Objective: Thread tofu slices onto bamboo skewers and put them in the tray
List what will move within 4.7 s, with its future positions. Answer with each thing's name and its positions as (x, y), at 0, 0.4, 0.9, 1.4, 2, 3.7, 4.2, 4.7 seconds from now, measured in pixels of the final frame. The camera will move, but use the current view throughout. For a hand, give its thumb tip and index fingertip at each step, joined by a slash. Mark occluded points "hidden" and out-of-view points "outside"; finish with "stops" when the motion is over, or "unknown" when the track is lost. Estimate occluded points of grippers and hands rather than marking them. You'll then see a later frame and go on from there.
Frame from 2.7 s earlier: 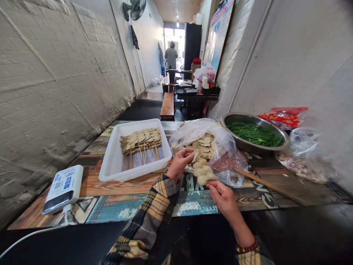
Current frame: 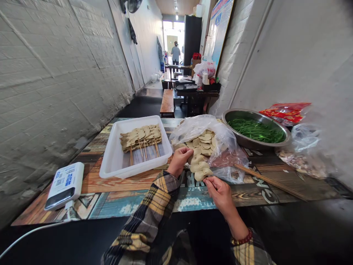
bamboo skewer loaded with tofu slices: (200, 167) (201, 165) (201, 167) (206, 164) (199, 163) (125, 144) (124, 144) (125, 141)
left hand: (196, 150)/(193, 155) (195, 150)/(196, 151) (197, 153)/(195, 155) (200, 154)/(202, 154) (197, 150)/(195, 148) unknown
right hand: (206, 181)/(203, 184) (207, 179)/(205, 184) (207, 180)/(204, 185) (210, 177)/(207, 181) (206, 179)/(204, 182) (133, 160)/(128, 157) (129, 166)/(121, 167) (182, 152)/(179, 149)

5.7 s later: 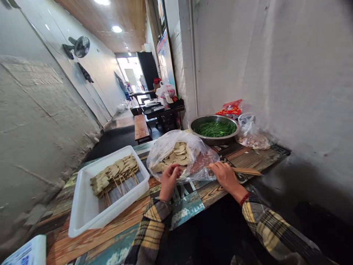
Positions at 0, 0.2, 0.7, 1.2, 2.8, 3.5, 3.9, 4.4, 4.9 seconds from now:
thin bamboo skewer: hidden hidden hidden hidden (202, 186) (202, 188) (206, 188) (205, 188) (201, 179)
beige tofu slice: hidden hidden hidden hidden hidden hidden hidden (182, 163) (174, 162)
left hand: (180, 167)/(180, 166) (194, 172)/(194, 172) (201, 180)/(198, 181) (196, 182)/(194, 181) (212, 225)/(209, 227) (179, 169)/(180, 168) unknown
right hand: (213, 169)/(209, 167) (206, 176)/(204, 176) (208, 178)/(205, 181) (205, 179)/(206, 182) (197, 156)/(191, 157) (187, 166)/(182, 164) (196, 162)/(192, 160) (195, 162)/(190, 160) (191, 167)/(185, 164)

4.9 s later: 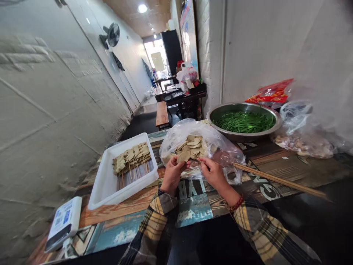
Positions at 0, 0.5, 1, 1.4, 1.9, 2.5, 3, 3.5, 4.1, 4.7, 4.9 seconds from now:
thin bamboo skewer: (212, 180) (203, 181) stops
beige tofu slice: (184, 157) (185, 160) (185, 160) (184, 159) (185, 160) (186, 160) (187, 161) (187, 162) (188, 162) stops
left hand: (187, 162)/(182, 159) (187, 161)/(186, 159) (186, 162)/(186, 160) (186, 161)/(185, 160) (186, 161)/(186, 160) (188, 164)/(187, 159) (189, 164)/(188, 162) stops
right hand: (203, 165)/(196, 161) (196, 172)/(189, 165) (196, 172)/(189, 166) (196, 173)/(189, 166) (196, 172)/(189, 166) (196, 172)/(190, 168) (195, 171)/(191, 170) (194, 172)/(191, 172) stops

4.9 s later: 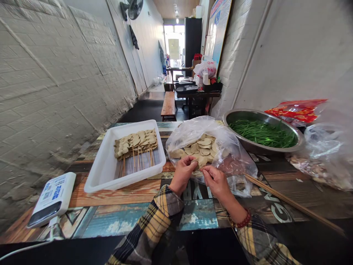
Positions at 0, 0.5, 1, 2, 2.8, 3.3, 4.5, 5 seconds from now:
beige tofu slice: (201, 161) (204, 162) (196, 158) (203, 161) (209, 156) (200, 163) (197, 169) (198, 169)
left hand: (200, 161)/(198, 162) (201, 161)/(201, 161) (196, 157)/(195, 162) (196, 156)/(198, 157) (192, 154)/(194, 156) (189, 152)/(187, 152) (188, 153)/(184, 147) (193, 157)/(189, 149)
right hand: (203, 170)/(200, 173) (204, 168)/(203, 174) (201, 171)/(199, 175) (208, 166)/(205, 171) (213, 162)/(210, 166) (206, 168)/(203, 173) (200, 174)/(200, 181) (201, 174)/(200, 180)

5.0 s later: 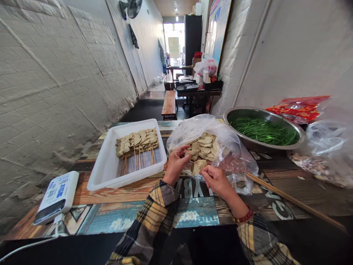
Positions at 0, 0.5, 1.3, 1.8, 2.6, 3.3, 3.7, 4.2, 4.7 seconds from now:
left hand: (193, 155)/(190, 147) (189, 152)/(187, 148) (191, 154)/(189, 147) (190, 155)/(189, 147) (195, 156)/(193, 151) (198, 158)/(194, 161) (197, 156)/(195, 161) (195, 153)/(190, 161) (198, 157)/(196, 164)

